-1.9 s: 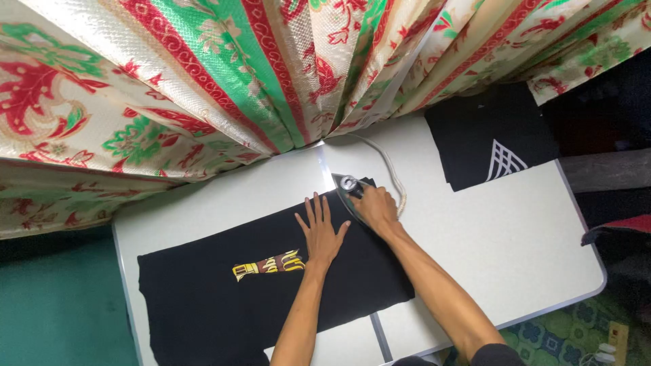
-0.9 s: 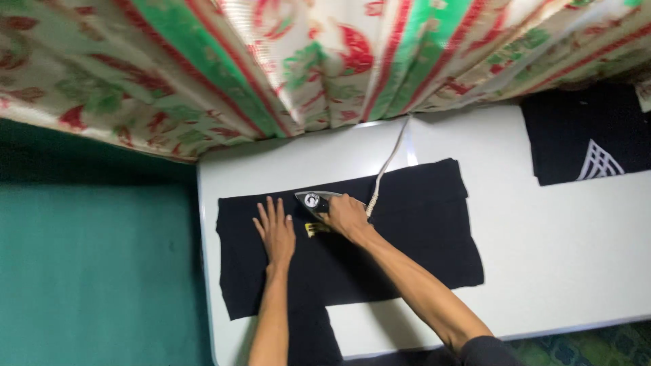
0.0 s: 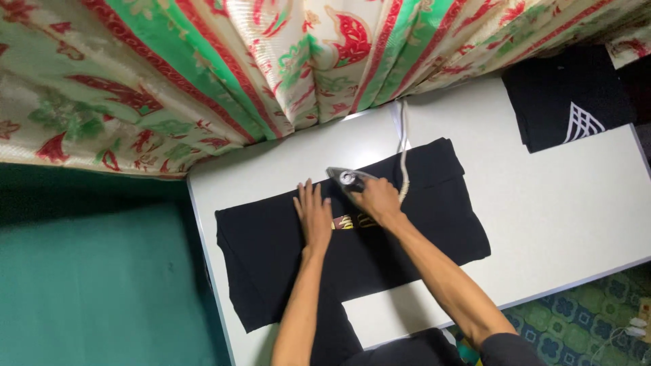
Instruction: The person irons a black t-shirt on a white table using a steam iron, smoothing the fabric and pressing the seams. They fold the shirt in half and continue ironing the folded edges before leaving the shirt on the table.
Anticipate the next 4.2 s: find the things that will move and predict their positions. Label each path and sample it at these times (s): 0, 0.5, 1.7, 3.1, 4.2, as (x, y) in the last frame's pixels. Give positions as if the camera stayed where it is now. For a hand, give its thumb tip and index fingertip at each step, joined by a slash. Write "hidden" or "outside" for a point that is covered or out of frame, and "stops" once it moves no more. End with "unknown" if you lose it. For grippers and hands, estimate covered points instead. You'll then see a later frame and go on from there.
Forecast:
corded steam iron with black handle: (356, 188) (414, 171) (459, 152) (363, 187) (323, 195)
left hand: (328, 199)/(319, 184) (344, 203)/(320, 183) (435, 178)/(410, 153) (285, 223)/(283, 202) (289, 217)/(275, 200)
right hand: (349, 190)/(361, 187) (411, 168)/(422, 167) (454, 151)/(462, 154) (363, 190)/(372, 182) (320, 204)/(328, 194)

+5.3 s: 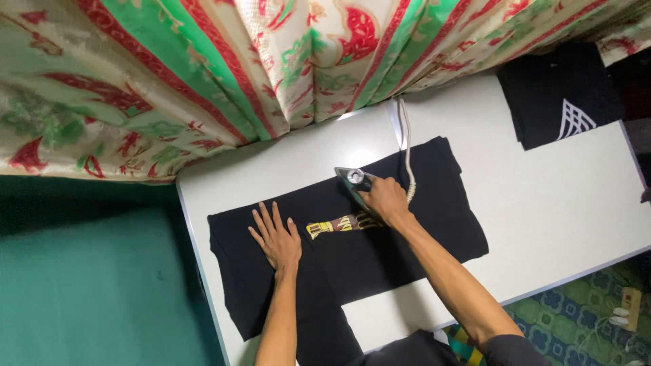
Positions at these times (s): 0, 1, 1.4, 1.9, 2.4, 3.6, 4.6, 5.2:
corded steam iron with black handle: (364, 188) (442, 165) (456, 158) (463, 151) (468, 152) (329, 202) (400, 181) (430, 171)
left hand: (289, 220)/(274, 204) (394, 199)/(390, 193) (432, 188)/(430, 185) (437, 169)/(435, 166) (458, 178)/(434, 151) (297, 224)/(278, 206) (281, 212)/(265, 195) (385, 195)/(365, 172)
right hand: (359, 192)/(369, 187) (435, 163)/(447, 165) (451, 155)/(459, 156) (460, 152)/(468, 152) (464, 151)/(472, 153) (329, 210)/(337, 199) (398, 183)/(409, 180) (426, 169)/(437, 170)

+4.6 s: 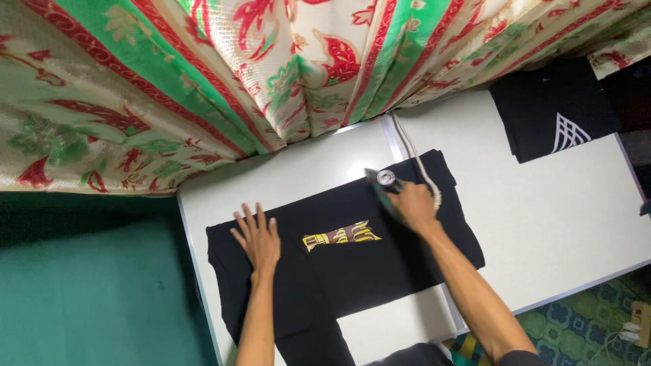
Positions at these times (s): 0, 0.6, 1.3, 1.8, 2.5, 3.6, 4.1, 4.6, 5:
corded steam iron with black handle: (391, 192) (420, 183) (460, 164) (461, 165) (448, 166) (327, 207) (394, 191) (399, 186) (425, 176)
left hand: (274, 222)/(258, 205) (376, 207)/(357, 183) (426, 193)/(401, 168) (434, 194)/(403, 166) (375, 198)/(352, 178) (274, 230)/(258, 213) (259, 228)/(237, 216) (316, 211)/(292, 191) (345, 204)/(332, 184)
right hand: (388, 194)/(400, 192) (416, 181)/(428, 182) (458, 161)/(465, 164) (456, 163)/(464, 166) (442, 167)/(453, 168) (326, 212)/(337, 205) (389, 189)/(399, 188) (394, 188)/(405, 183) (421, 176)/(432, 177)

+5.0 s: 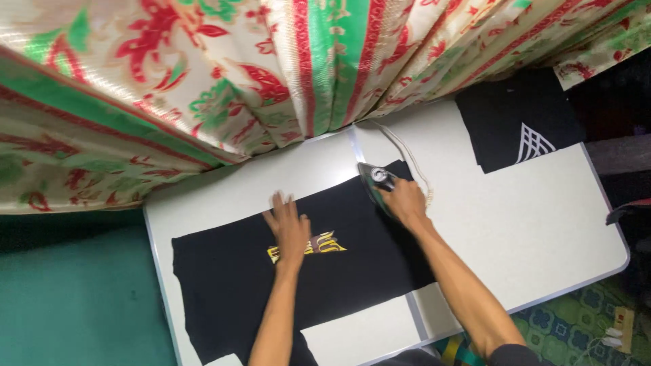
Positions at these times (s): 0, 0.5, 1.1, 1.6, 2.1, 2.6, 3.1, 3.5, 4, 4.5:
corded steam iron with black handle: (382, 188) (420, 178) (419, 174) (383, 187) (262, 274) (250, 289) (247, 299) (245, 293) (236, 288) (229, 272)
left hand: (305, 216)/(292, 196) (376, 210)/(350, 185) (385, 196)/(364, 176) (287, 270)/(276, 257) (246, 324)/(223, 318) (241, 330)/(208, 324) stops
right hand: (378, 188)/(390, 189) (413, 174)/(425, 178) (412, 171)/(424, 172) (375, 188)/(389, 181) (265, 289)/(276, 268) (254, 294)/(266, 291) (250, 305)/(260, 298) (248, 308)/(256, 290) (237, 290)/(248, 285) (233, 278)/(243, 267)

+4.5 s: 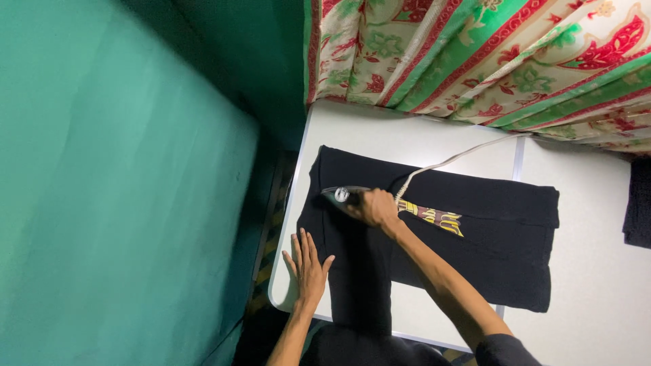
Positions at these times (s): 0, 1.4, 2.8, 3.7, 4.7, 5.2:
corded steam iron with black handle: (355, 200) (353, 167) (421, 186) (462, 196) (537, 216) (551, 214)
left hand: (333, 257)/(309, 234) (315, 156)/(317, 146) (319, 141)/(320, 142) (358, 179)/(347, 151) (365, 168)/(349, 142) (481, 210)/(485, 191)
right hand: (358, 207)/(367, 204) (359, 168)/(363, 171) (421, 186)/(432, 183) (459, 194)/(470, 195) (538, 210)/(547, 218) (550, 210)/(553, 216)

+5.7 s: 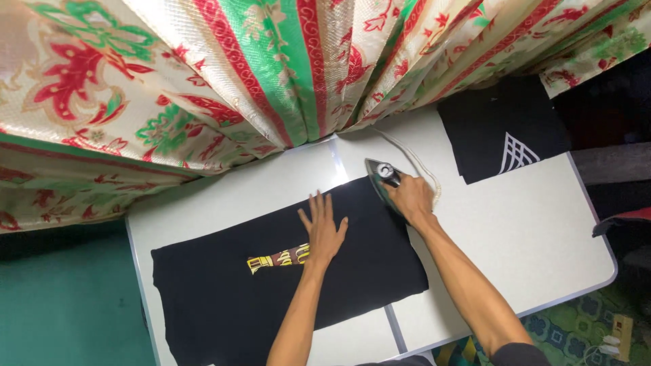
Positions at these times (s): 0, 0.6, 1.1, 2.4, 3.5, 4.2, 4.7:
corded steam iron with black handle: (391, 185) (402, 177) (403, 180) (308, 219) (393, 180) (292, 223) (324, 207)
left hand: (347, 219)/(328, 195) (361, 209)/(338, 186) (360, 209)/(339, 186) (268, 234)/(252, 217) (278, 230)/(255, 217) (266, 235)/(249, 218) (279, 229)/(252, 217)
right hand: (383, 184)/(396, 185) (392, 173)/(406, 175) (396, 175)/(411, 177) (302, 230)/(311, 222) (381, 179)/(397, 179) (286, 235)/(295, 227) (320, 216)/(330, 208)

